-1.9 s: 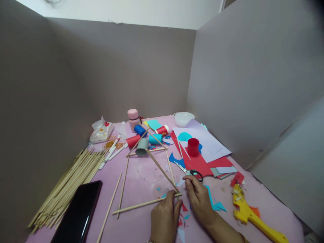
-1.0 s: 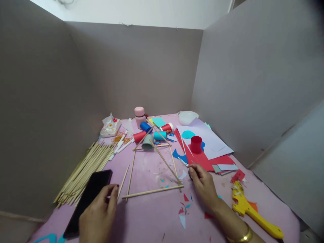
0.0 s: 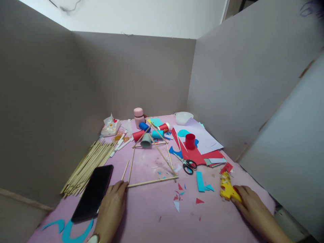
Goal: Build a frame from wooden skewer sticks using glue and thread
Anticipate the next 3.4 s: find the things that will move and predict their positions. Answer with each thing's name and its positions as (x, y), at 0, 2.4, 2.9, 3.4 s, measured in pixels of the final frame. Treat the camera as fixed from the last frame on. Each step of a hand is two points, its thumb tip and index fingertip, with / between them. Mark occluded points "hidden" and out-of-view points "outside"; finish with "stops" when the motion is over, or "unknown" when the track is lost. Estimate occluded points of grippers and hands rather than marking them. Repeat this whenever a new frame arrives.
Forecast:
yellow hot glue gun: (230, 192) hidden (178, 192) (148, 169)
wooden skewer frame: (152, 159) (156, 171) (153, 161) (149, 160)
left hand: (122, 192)/(127, 183) (151, 207)/(157, 209) (140, 191)/(148, 187) (132, 189)/(136, 181)

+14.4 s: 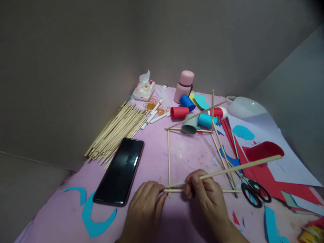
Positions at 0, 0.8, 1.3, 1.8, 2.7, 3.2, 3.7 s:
single wooden skewer stick: (224, 171) (223, 174) (220, 171) (220, 173) (208, 172) (199, 171) (204, 172)
left hand: (164, 193)/(167, 194) (163, 192)/(165, 197) (165, 193)/(166, 192) (168, 194)/(168, 186) (164, 193)/(167, 186) unknown
right hand: (193, 175)/(188, 195) (186, 179)/(183, 197) (187, 177)/(183, 190) (186, 177)/(182, 191) (185, 175)/(180, 190) (183, 173)/(176, 184) (182, 177)/(179, 188)

